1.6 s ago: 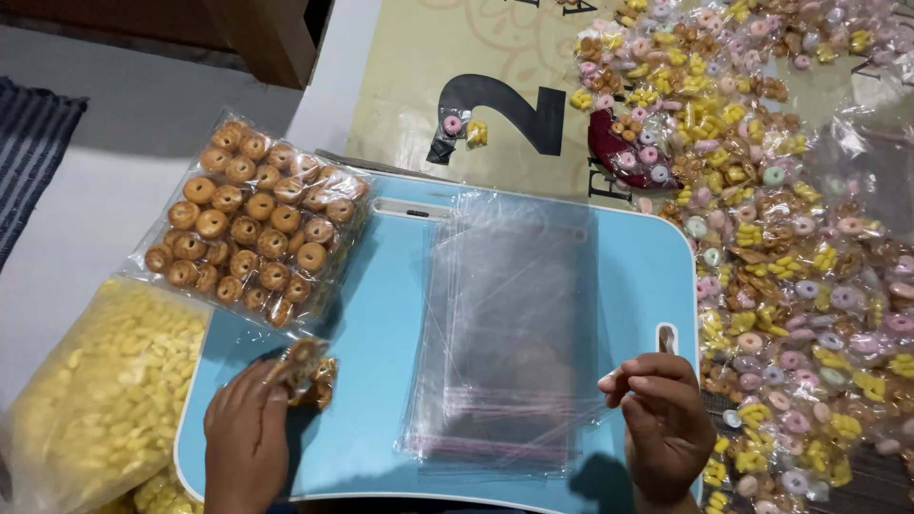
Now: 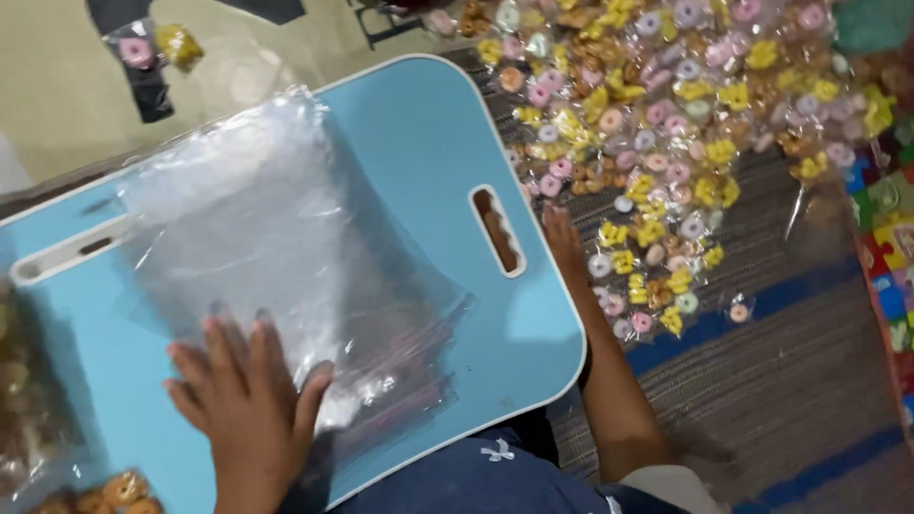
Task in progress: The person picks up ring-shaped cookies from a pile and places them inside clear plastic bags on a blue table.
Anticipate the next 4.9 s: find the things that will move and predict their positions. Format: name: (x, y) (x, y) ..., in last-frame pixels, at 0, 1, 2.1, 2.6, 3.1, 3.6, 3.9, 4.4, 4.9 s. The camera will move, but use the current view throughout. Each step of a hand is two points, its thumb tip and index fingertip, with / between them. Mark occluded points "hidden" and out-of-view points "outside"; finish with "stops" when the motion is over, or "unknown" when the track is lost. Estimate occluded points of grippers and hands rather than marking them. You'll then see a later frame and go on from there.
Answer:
small packet of four ring cookies: (658, 293) (658, 293) (658, 293) (658, 293) (658, 293) (658, 293) (671, 274) (681, 273) (691, 253)
left hand: (329, 378)/(259, 326) (305, 349)/(241, 309) (308, 343)/(246, 307) (306, 347)/(239, 313) (309, 350)/(241, 315) (314, 348)/(245, 311) (314, 348)/(245, 311) (317, 348)/(252, 315) (305, 349)/(316, 356)
right hand: (547, 237)/(537, 210) (515, 193)/(499, 177) (589, 257)/(560, 229) (647, 262)/(669, 250) (617, 262)/(624, 247) (563, 329)/(583, 296) (666, 282)/(671, 277) (658, 277)/(665, 271) (674, 257)/(685, 252)

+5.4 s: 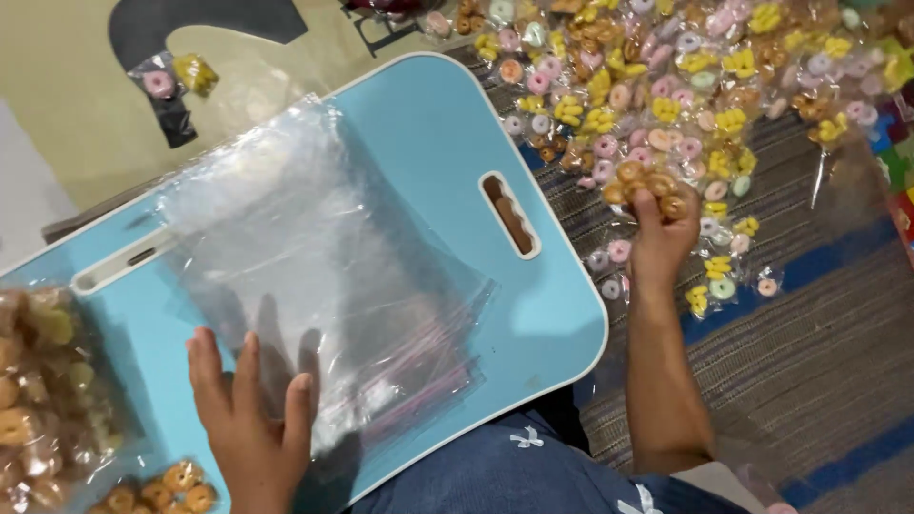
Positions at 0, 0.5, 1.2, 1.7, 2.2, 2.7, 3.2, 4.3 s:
small packet of four ring cookies: (628, 186) (428, 179) (428, 179) (428, 179) (422, 184) (415, 189) (371, 213) (371, 213)
small packet of four ring cookies: (665, 196) (465, 215) (474, 212) (462, 232) (456, 252) stops
clear plastic bag: (321, 271) (321, 271) (321, 271) (321, 271) (321, 271) (321, 271) (327, 289) (306, 295)
left hand: (301, 379)/(253, 341) (328, 413)/(283, 368) (328, 413)/(283, 370) (326, 413)/(282, 370) (327, 411)/(284, 369) (329, 406)/(287, 365) (346, 400)/(316, 366) (301, 410)/(263, 365)
right hand: (636, 195)/(650, 191) (482, 214)/(481, 202) (505, 184)/(500, 198) (485, 205)/(484, 216) (457, 182)/(449, 177) (461, 180)/(448, 175) (395, 376)/(358, 336) (361, 288)/(329, 247)

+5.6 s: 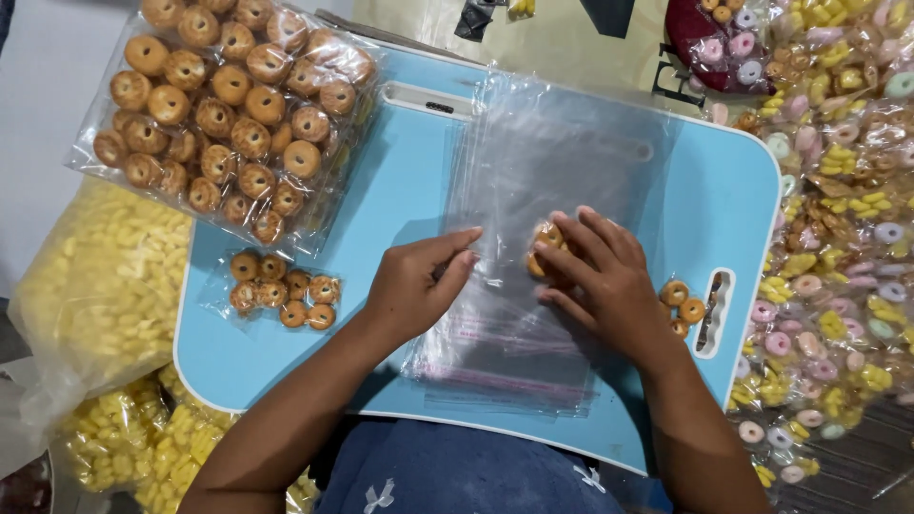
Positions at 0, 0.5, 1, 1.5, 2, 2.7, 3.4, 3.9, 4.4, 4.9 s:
small packet of four ring cookies: (550, 251) (551, 253) (555, 254) (555, 253) (557, 254) (559, 263) (585, 285) (597, 290) (596, 269) (586, 274)
clear plastic bag: (543, 228) (543, 233) (538, 239) (539, 246) stops
left hand: (465, 260)/(481, 232) (461, 269)/(481, 233) (448, 248)/(465, 240) (461, 251)/(453, 266) (477, 260)/(494, 270) (479, 263)/(494, 271) (482, 273)/(501, 270) stops
right hand: (537, 289)/(533, 245) (537, 293)/(533, 248) (536, 292)/(536, 249) (537, 291)/(535, 247) (538, 290)/(536, 246) (544, 287)/(537, 257) (563, 308)/(564, 252) (577, 306)/(566, 262) (579, 285)/(587, 236) (578, 284)/(574, 252)

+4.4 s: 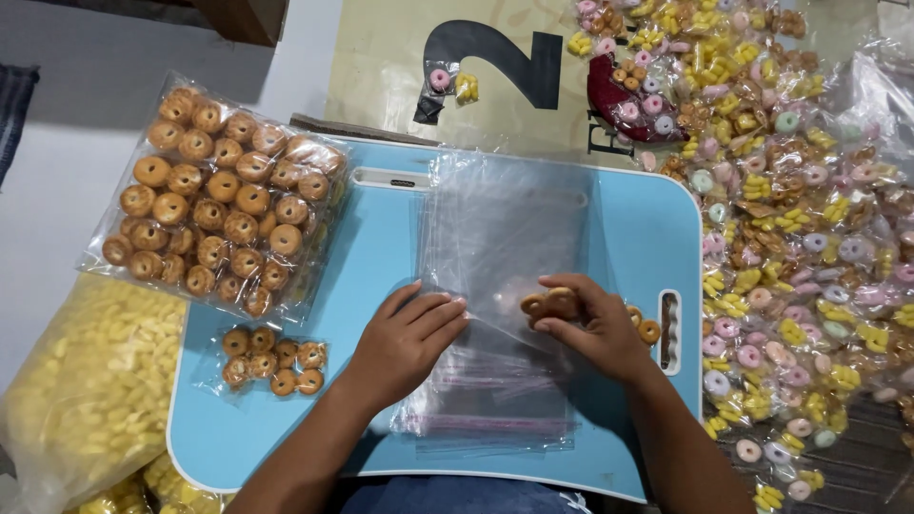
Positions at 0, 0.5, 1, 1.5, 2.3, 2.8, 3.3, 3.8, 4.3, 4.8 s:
small packet of four ring cookies: (550, 306) (544, 311) (538, 301) (491, 416) (517, 303) (533, 290) (549, 307) (528, 250) (541, 275) (530, 256)
left hand: (452, 322)/(466, 315) (454, 323)/(468, 315) (453, 327)/(466, 324) (448, 344)/(469, 320) (461, 348)/(487, 330) (508, 431)/(535, 404) (531, 329)/(518, 277) (515, 319)/(495, 227) (517, 304)/(508, 258) (528, 318)/(516, 243)
right hand: (540, 323)/(539, 278) (541, 322)/(531, 294) (527, 314)/(522, 293) (502, 412)/(493, 348) (478, 385)/(482, 342) (492, 353)/(511, 300) (505, 380)/(518, 338) (496, 322)/(507, 279) (497, 352)/(530, 301) (509, 334)/(520, 288)

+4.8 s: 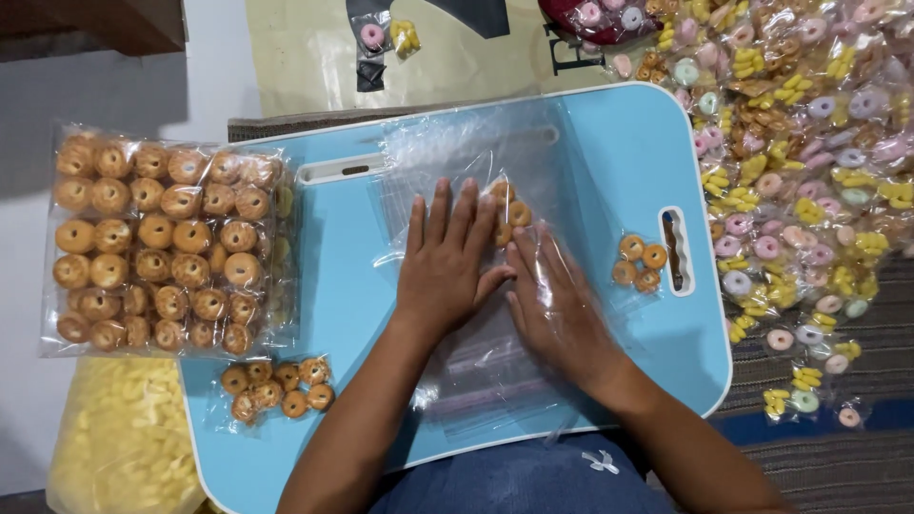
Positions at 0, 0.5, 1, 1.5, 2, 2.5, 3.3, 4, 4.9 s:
small packet of four ring cookies: (507, 211) (490, 188) (485, 184) (514, 183) stops
small packet of four ring cookies: (638, 263) (638, 263) (638, 263) (638, 263) (644, 263) (669, 287) (651, 305) (561, 483) (535, 272)
clear plastic bag: (488, 257) (485, 256) (489, 259) (488, 259) (492, 259) (494, 260) (488, 270) (495, 259) (507, 273)
left hand: (523, 274)/(493, 199) (523, 298)/(514, 210) (522, 297)/(507, 207) (522, 280)/(486, 205) (508, 261)/(476, 224) (506, 256)/(481, 207) (523, 372)/(516, 364) (507, 394)/(510, 377) (596, 405)/(603, 381)
right hand: (509, 294)/(508, 245) (498, 287)/(504, 235) (497, 315)/(490, 252) (498, 309)/(501, 245) (657, 275)/(655, 246) (670, 299)/(706, 247) (679, 303)/(690, 269) (577, 454)/(567, 458) (578, 300)/(564, 260)

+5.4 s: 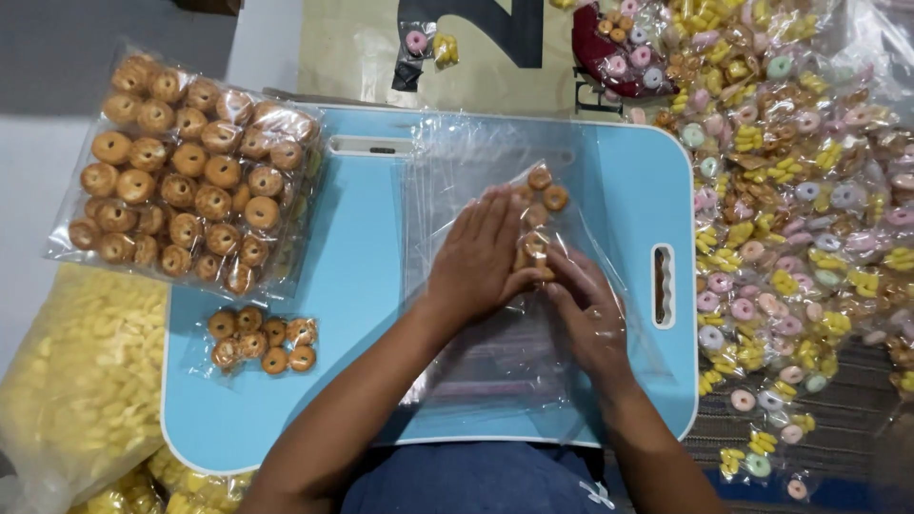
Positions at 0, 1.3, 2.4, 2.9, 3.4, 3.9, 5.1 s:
small packet of four ring cookies: (534, 253) (515, 228) (504, 214) (507, 206) hidden hidden hidden
left hand: (552, 282)/(523, 202) (535, 277)/(501, 188) (516, 275)/(471, 178) (523, 284)/(498, 187) (544, 290)/(512, 198) (543, 285)/(525, 202) (541, 286)/(518, 202)
right hand: (547, 284)/(552, 249) (514, 290)/(517, 239) (497, 285)/(504, 230) (496, 271)/(492, 224) (513, 273)/(541, 226) (507, 259)/(534, 208) (506, 269)/(527, 216)

